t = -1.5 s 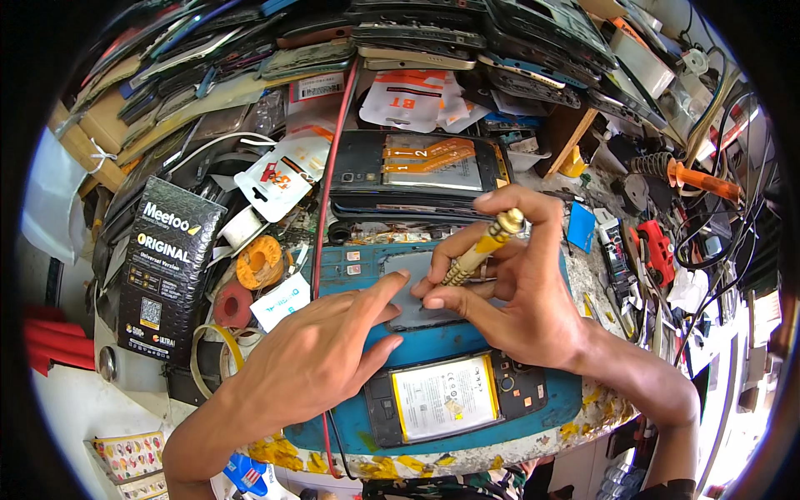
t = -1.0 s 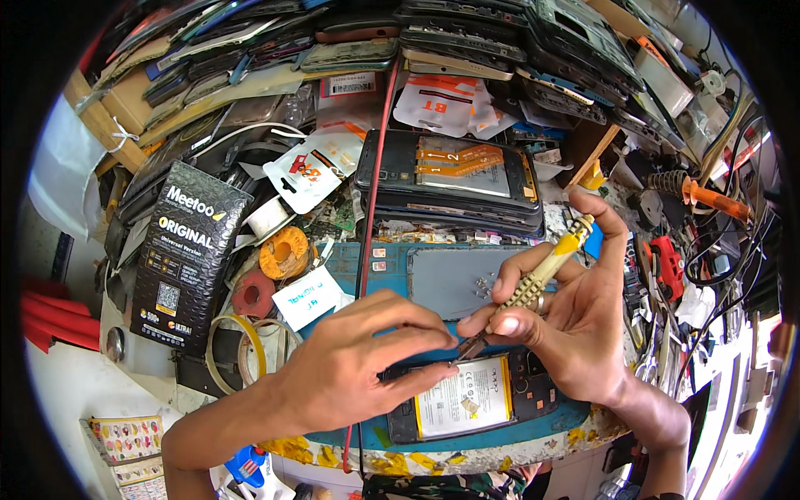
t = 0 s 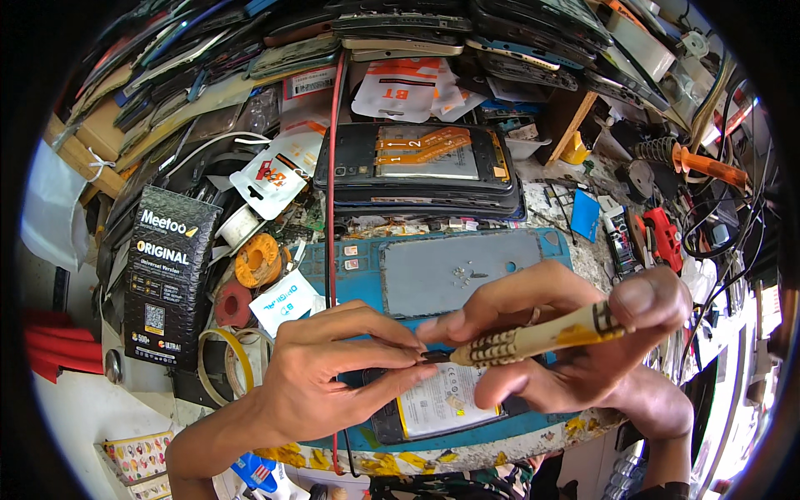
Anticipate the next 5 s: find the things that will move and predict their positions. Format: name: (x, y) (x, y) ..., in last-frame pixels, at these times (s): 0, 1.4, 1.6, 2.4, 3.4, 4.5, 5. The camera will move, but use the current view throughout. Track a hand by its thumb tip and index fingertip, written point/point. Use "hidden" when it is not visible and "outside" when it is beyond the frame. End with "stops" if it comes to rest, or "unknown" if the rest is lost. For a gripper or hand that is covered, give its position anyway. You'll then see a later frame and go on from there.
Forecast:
cream screwdriver with yellow tape: (538, 339) (581, 352) (578, 362) (564, 381) (559, 383) (547, 273) (548, 283)
small black metal bracket: (435, 357) hidden hidden hidden hidden (464, 325) (460, 335)
left hand: (416, 375)/(413, 360) outside/(494, 416) outside/(489, 416) outside/(482, 410) outside/(479, 412) (432, 362)/(428, 325) (433, 360)/(432, 345)
right hand: (464, 395)/(570, 270) (530, 400)/(589, 308) (530, 416)/(565, 343) (501, 440)/(558, 371) (516, 423)/(549, 389) (523, 304)/(610, 184) (512, 323)/(609, 193)

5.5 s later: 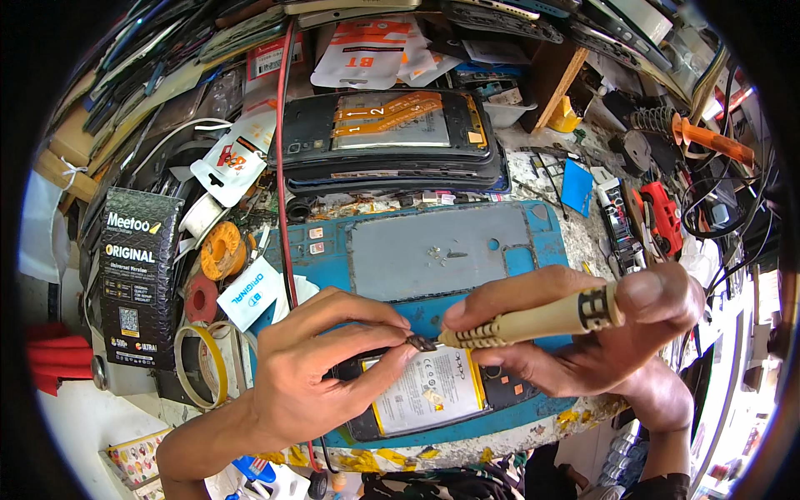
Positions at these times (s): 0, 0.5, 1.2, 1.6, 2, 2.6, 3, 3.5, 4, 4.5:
cream screwdriver with yellow tape: (531, 324) (608, 294) (611, 337) (601, 347) (617, 365) (605, 353) (593, 348) (601, 342) (609, 341) (615, 341)
small black metal bracket: (420, 343) (480, 344) (545, 343) (533, 347) (562, 338) hidden hidden hidden (551, 345) (565, 340)
left hand: (401, 353)/(396, 338) (424, 400)/(433, 338) outside/(460, 413) outside/(456, 412) outside/(436, 423) (428, 476)/(431, 414) (433, 494)/(463, 412) (435, 498)/(481, 399) (441, 497)/(487, 400) (432, 498)/(476, 399)
right hand: (484, 344)/(565, 212) (554, 344)/(663, 208) (582, 378)/(590, 304) (572, 377)/(551, 347) (555, 386)/(600, 336) (546, 392)/(634, 351) (551, 401)/(605, 362) (561, 357)/(593, 314) (556, 410)/(640, 319) (537, 406)/(630, 301)

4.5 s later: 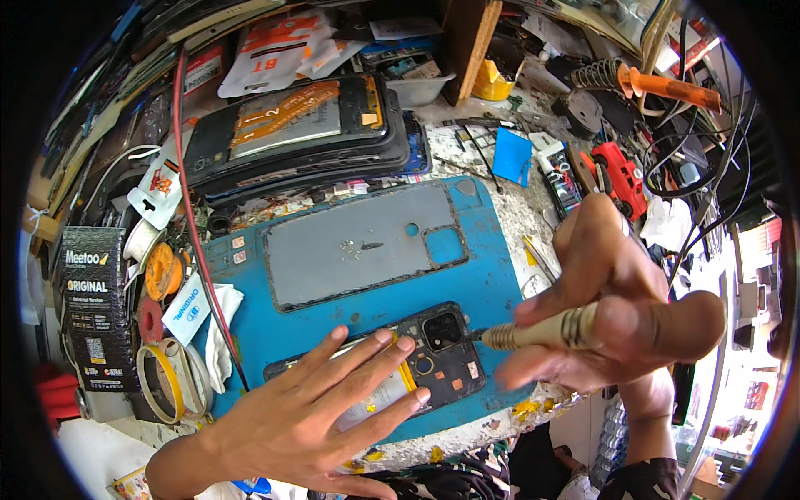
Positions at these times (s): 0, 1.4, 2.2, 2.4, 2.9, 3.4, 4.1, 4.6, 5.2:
cream screwdriver with yellow tape: (544, 332) (504, 329) (530, 303) (515, 323) (499, 291) (504, 297) (501, 233) (499, 226) (486, 263)
small black metal bracket: (475, 335) hidden hidden hidden hidden hidden (511, 319) (504, 328) hidden
left hand: (392, 499)/(419, 396) (417, 485)/(430, 380) (426, 470)/(440, 350) (428, 474)/(442, 352) (420, 347)/(426, 325) (429, 355)/(438, 343) (465, 347)/(463, 348) (436, 359)/(437, 337) (417, 378)/(427, 351)
right hand: (470, 406)/(535, 286) (505, 377)/(498, 354) (506, 328)/(514, 276) (504, 320)/(510, 271) (486, 342)/(491, 252) (488, 321)/(489, 218) (491, 230)/(511, 134) (488, 224)/(508, 133) (478, 242)/(491, 160)

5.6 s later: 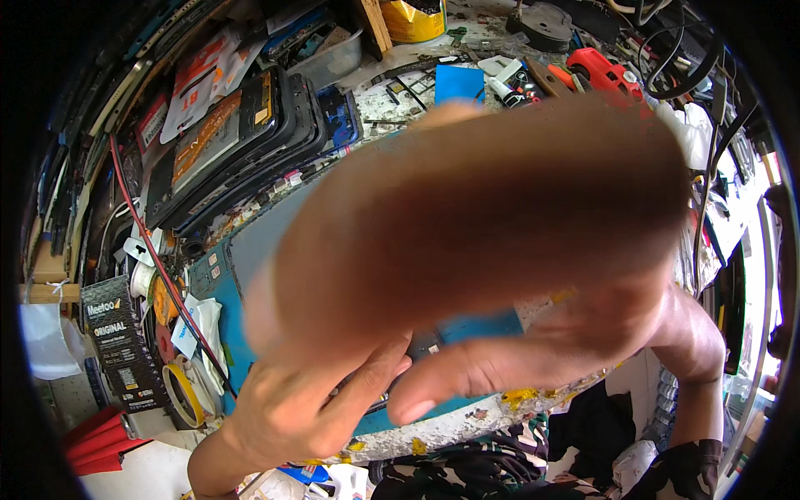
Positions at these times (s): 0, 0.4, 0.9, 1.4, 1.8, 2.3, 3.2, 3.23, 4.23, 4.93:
cream screwdriver with yellow tape: (389, 257) (387, 282) (383, 303) (403, 216) (582, 32) (650, 19) (487, 214) (503, 193) (434, 133) (525, 252)
small black metal bracket: hidden hidden hidden hidden (560, 188) (616, 153) hidden hidden hidden (419, 297)
silver tweezers: hidden hidden hidden hidden (555, 241) (469, 300) (269, 343) (254, 336) (330, 390) (325, 379)
left hand: (372, 363)/(384, 352) (389, 366)/(390, 337) (388, 369)/(392, 339) (389, 364)/(396, 338) (457, 288)/(462, 254) (386, 265)/(415, 241) (243, 321)/(262, 295) (246, 323)/(261, 297) (356, 388)/(355, 362) (355, 382)/(355, 356)
right hand: (364, 284)/(292, 209) (376, 253)/(320, 176) (402, 290)/(360, 222) (450, 198)/(412, 106) (574, 31)/outside unknown

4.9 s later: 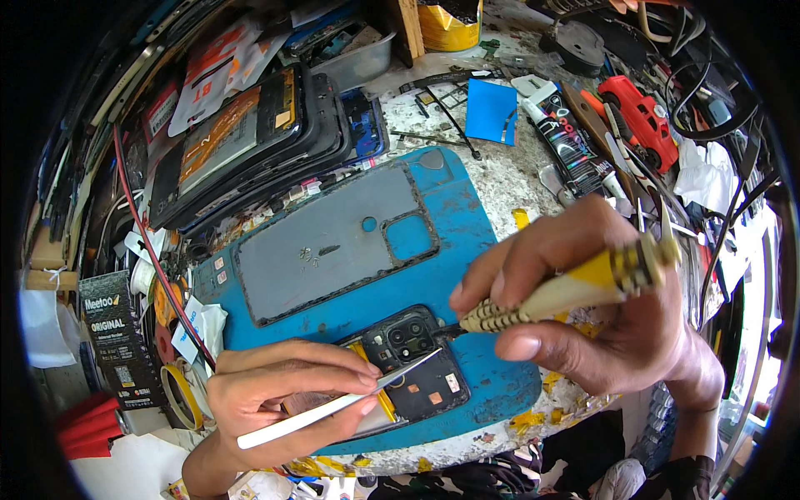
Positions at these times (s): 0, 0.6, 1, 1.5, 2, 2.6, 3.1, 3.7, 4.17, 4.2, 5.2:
cream screwdriver with yellow tape: (556, 296) (546, 291) (549, 348) (548, 387) (544, 386) (543, 386) (574, 342) (750, 123) hidden hidden hidden
small black metal bracket: (448, 332) (457, 350) hidden hidden hidden hidden (480, 379) (672, 143) (729, 173) (723, 171) (718, 169)
silver tweezers: (340, 403) (338, 403) (337, 403) (333, 406) (342, 418) (337, 420) (315, 396) (625, 319) stops
left hand: (365, 401)/(369, 378) (369, 402)/(370, 370) (370, 403)/(357, 343) (370, 409)/(350, 334) (373, 417)/(306, 288) (379, 411)/(283, 259) (349, 383)/(344, 354) (540, 300)/(586, 269) (540, 246)/(555, 209) (558, 244)/(567, 208) (566, 145)/(608, 132)
right hand: (492, 375)/(521, 247) (511, 347)/(600, 147) (499, 396)/(496, 316) (509, 476)/(526, 423) (512, 467)/(524, 426) (528, 461)/(532, 428) (558, 378)/(683, 243) unknown

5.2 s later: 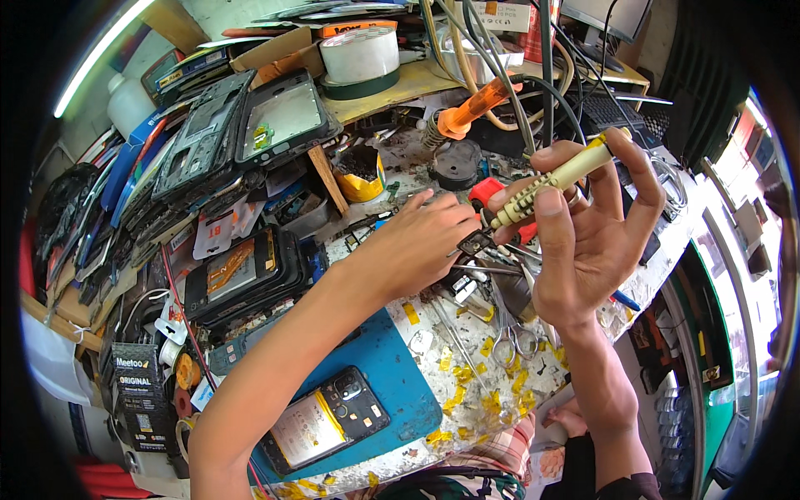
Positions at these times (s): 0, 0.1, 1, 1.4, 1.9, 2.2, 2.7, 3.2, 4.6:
cream screwdriver with yellow tape: (558, 179) (559, 179) (471, 230) (380, 341) (377, 338) (406, 264) (407, 272) (435, 285) (440, 368)
small black metal bracket: (474, 242) (476, 243) hidden hidden hidden (401, 330) (387, 341) (387, 360) (380, 390)
silver knurled precision knife: hidden hidden (290, 203) (268, 379) (275, 413) (268, 410) (267, 401) (277, 412) (278, 385)
left hand: (445, 249)/(474, 229) (447, 247)/(466, 234) (313, 217)/(303, 189) (274, 405)/(250, 368) (318, 411)/(322, 397) (318, 413)/(317, 394) (320, 410)/(304, 384) (327, 415)/(320, 390) (319, 400)/(316, 382)
right hand: (551, 185)/(612, 117) (553, 187)/(614, 119) (442, 286)/(426, 245) (380, 395)/(380, 374) (387, 389)/(365, 349) (406, 309)/(371, 251) (393, 309)/(397, 218) (412, 300)/(431, 278) (411, 404)/(438, 356)

